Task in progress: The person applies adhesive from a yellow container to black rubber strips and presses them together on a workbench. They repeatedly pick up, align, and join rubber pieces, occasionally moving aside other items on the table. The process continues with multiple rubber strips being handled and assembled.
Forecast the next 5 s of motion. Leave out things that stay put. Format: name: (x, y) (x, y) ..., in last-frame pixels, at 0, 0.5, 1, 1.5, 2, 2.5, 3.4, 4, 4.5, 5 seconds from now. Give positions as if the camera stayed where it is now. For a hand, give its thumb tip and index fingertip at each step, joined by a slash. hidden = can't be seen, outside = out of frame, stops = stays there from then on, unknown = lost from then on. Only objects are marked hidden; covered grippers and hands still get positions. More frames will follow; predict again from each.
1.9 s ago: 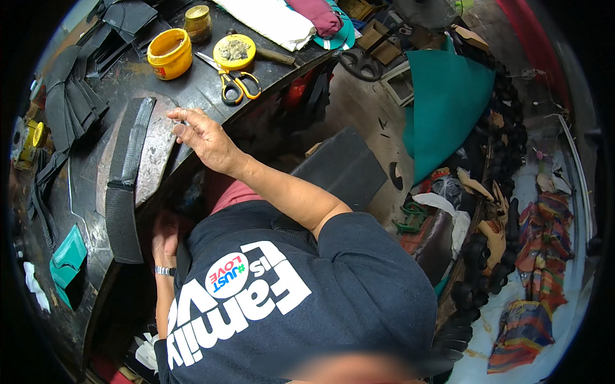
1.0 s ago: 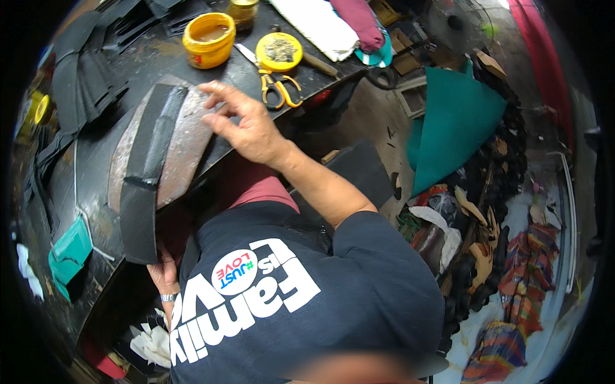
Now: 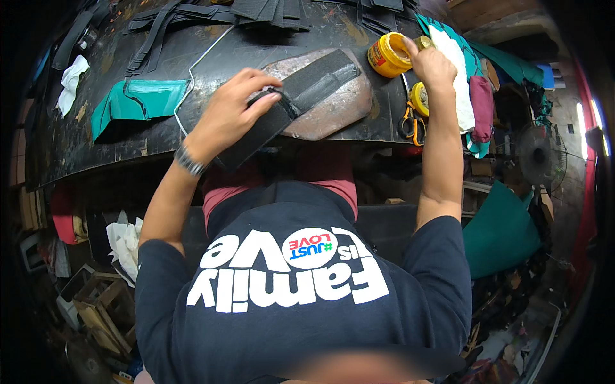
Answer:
black rubber strip with glued edge: (283, 102) (285, 107) (288, 108) (285, 106) (312, 77) (311, 77) (330, 56) (325, 61) stops
left hand: (270, 103)/(273, 88) (283, 101)/(286, 86) (283, 102)/(286, 88) (282, 98)/(288, 75) (312, 64)/(312, 51) (305, 71)/(316, 53) (329, 53)/(349, 31) (320, 65)/(326, 38) stops
right hand: (398, 40)/(421, 55) (318, 81)/(354, 65) (297, 54)/(328, 35) (372, 44)/(394, 47) (395, 47)/(408, 67) (324, 87)/(323, 63) (387, 55)/(398, 47) (394, 63)/(407, 69) (381, 81)/(385, 95) (331, 119)/(324, 92)

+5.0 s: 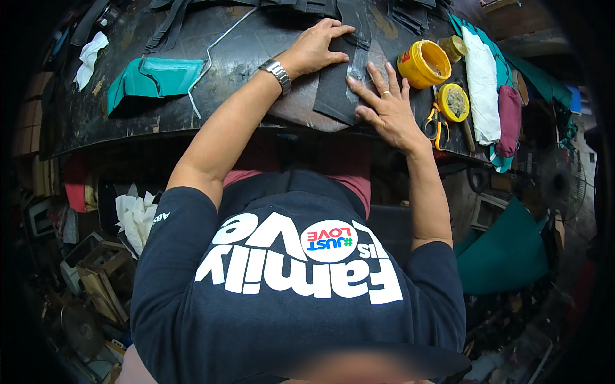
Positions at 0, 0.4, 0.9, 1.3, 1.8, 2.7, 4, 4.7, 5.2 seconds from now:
black rubber strip with glued edge: (350, 53) (349, 51) (346, 59) (352, 50) (349, 56) (224, 2) (231, 21) outside outside
left hand: (347, 58)/(354, 28) (344, 58)/(350, 27) (337, 61)/(347, 36) (342, 63)/(350, 39) (344, 67)/(352, 42) outside outside outside outside
right hand: (353, 112)/(349, 83) (363, 137)/(355, 115) (317, 150)/(343, 113) (332, 143)/(352, 112) (327, 137)/(353, 93) (244, 16)/outside (328, 94)/(347, 56) (335, 92)/(352, 60) (322, 97)/(351, 59)

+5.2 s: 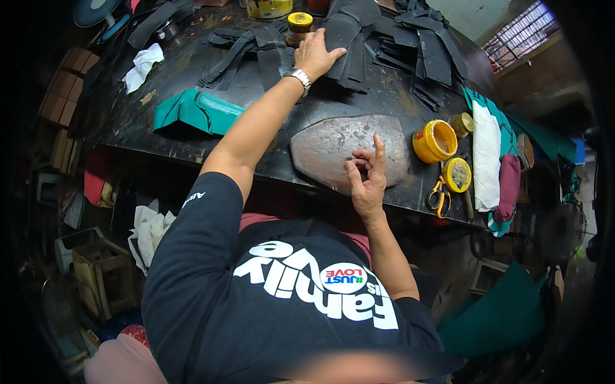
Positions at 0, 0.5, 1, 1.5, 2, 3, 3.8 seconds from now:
yellow jar lid: (457, 175) (457, 175) (456, 173) (441, 133) (441, 131) (446, 131) (446, 131)
black rubber strip: (346, 29) (345, 32) (339, 49) (339, 49) (339, 49) (353, 37) (317, 78)
left hand: (343, 50)/(322, 28) (338, 49)/(324, 32) (366, 102)/(368, 67) (430, 151)/(435, 117) (433, 153)/(436, 124) (331, 83)/(326, 62) (311, 55)/(313, 59)
right hand: (347, 165)/(375, 135) (353, 160)/(382, 130) (452, 170)/(480, 144) (430, 136)/(454, 111) (428, 131)/(451, 110) (358, 71)/(384, 55) (346, 129)/(363, 92)

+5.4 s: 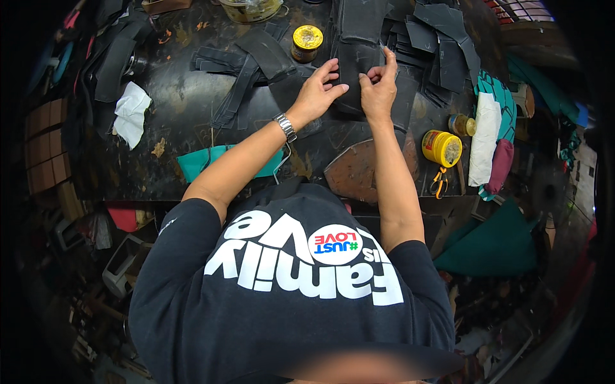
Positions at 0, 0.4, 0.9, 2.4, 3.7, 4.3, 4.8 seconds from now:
black rubber strip with glued edge: (279, 73) (279, 73) (279, 73) (279, 73) (292, 84) (361, 99) (447, 149)
black rubber strip: (404, 106) (404, 106) (396, 125) (264, 127) (301, 169) stops
black rubber strip: (360, 46) (368, 65) (307, 111) (205, 91) stops
left hand: (346, 88)/(335, 60) (342, 54)/(355, 59) (316, 124)/(327, 117) (272, 139)/(283, 136) (275, 88)/(277, 61) (293, 66)/(314, 54) (369, 76)/(389, 85)
right hand: (360, 74)/(385, 48) (378, 100)/(409, 70) (388, 166)/(407, 142) (274, 124)/(270, 80) (327, 132)/(347, 62) (428, 157)/(457, 91) (473, 211)/(504, 162)

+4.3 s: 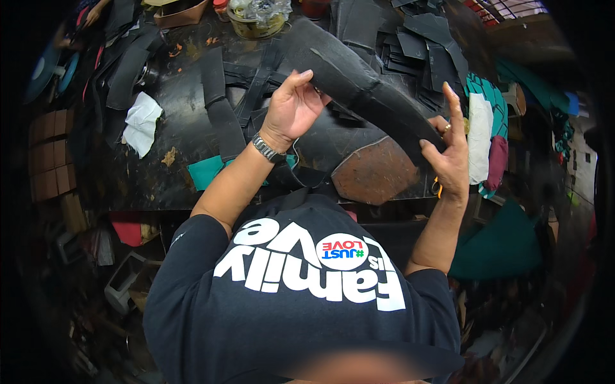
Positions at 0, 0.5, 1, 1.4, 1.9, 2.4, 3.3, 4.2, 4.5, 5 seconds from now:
black rubber strip with glued edge: (365, 94) (443, 132) (439, 137) (420, 131) (408, 121) (421, 107) (421, 107) hidden hidden hidden
black rubber strip: hidden hidden hidden hidden (353, 54) (353, 54) (390, 113) (395, 116) stops
black rubber strip: hidden hidden hidden hidden hidden hidden (352, 52) (355, 48) (286, 41) (223, 103)
left hand: (302, 73)/(320, 62) (370, 78)/(387, 85) (382, 86)/(387, 96) (387, 91)/(376, 95) (390, 93)/(387, 87) (351, 94)/(356, 80) (345, 90)/(333, 62) (353, 86)/(351, 66) (247, 60)/(240, 26) (222, 137)/(216, 124)
right hand: (427, 148)/(445, 87) (474, 195)/(497, 147) (466, 199)/(486, 158) (433, 186)/(455, 153) (429, 182)/(451, 177) (371, 90)/(402, 72) (399, 136)/(420, 112) (367, 78)/(396, 54) (371, 86)/(393, 64) (324, 114)/(344, 81)

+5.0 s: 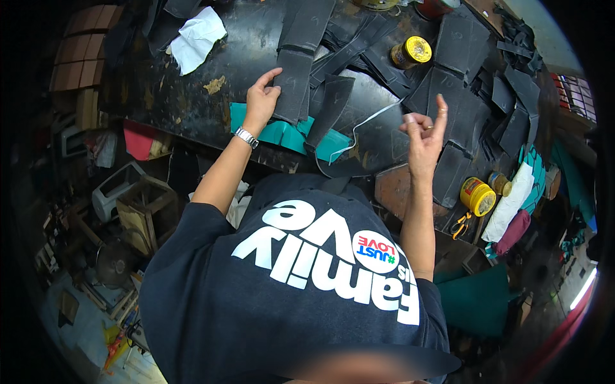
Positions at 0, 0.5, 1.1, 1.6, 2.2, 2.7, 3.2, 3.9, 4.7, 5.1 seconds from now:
black rubber strip: (322, 130) (320, 127) (348, 124) (326, 68) stops
black rubber strip: (298, 53) (295, 55) (280, 50) (250, 67) stops
black rubber strip: (447, 69) (447, 69) (447, 69) (447, 69) (432, 64) (277, 31) (218, 74) (220, 71) hidden hidden
black rubber strip: hidden hidden hidden hidden hidden (452, 61) (452, 61) (457, 66) (246, 21) (218, 64)
left hand: (281, 86)/(279, 70) (293, 88)/(277, 65) (287, 57)/(264, 48) (258, 78)/(219, 64) (355, 93)/(357, 73) (276, 23)/outside (213, 90)/(201, 79) (343, 85)/(352, 71) (240, 48)/(241, 30) (210, 74)/(196, 59)
right hand: (404, 118)/(435, 96) (334, 154)/(332, 104) (366, 130)/(375, 90) (344, 77)/(353, 40) (425, 97)/(452, 72) (363, 117)/(409, 67) (437, 107)/(472, 96) (436, 101)/(467, 87) (369, 132)/(388, 89) (420, 107)/(450, 90)

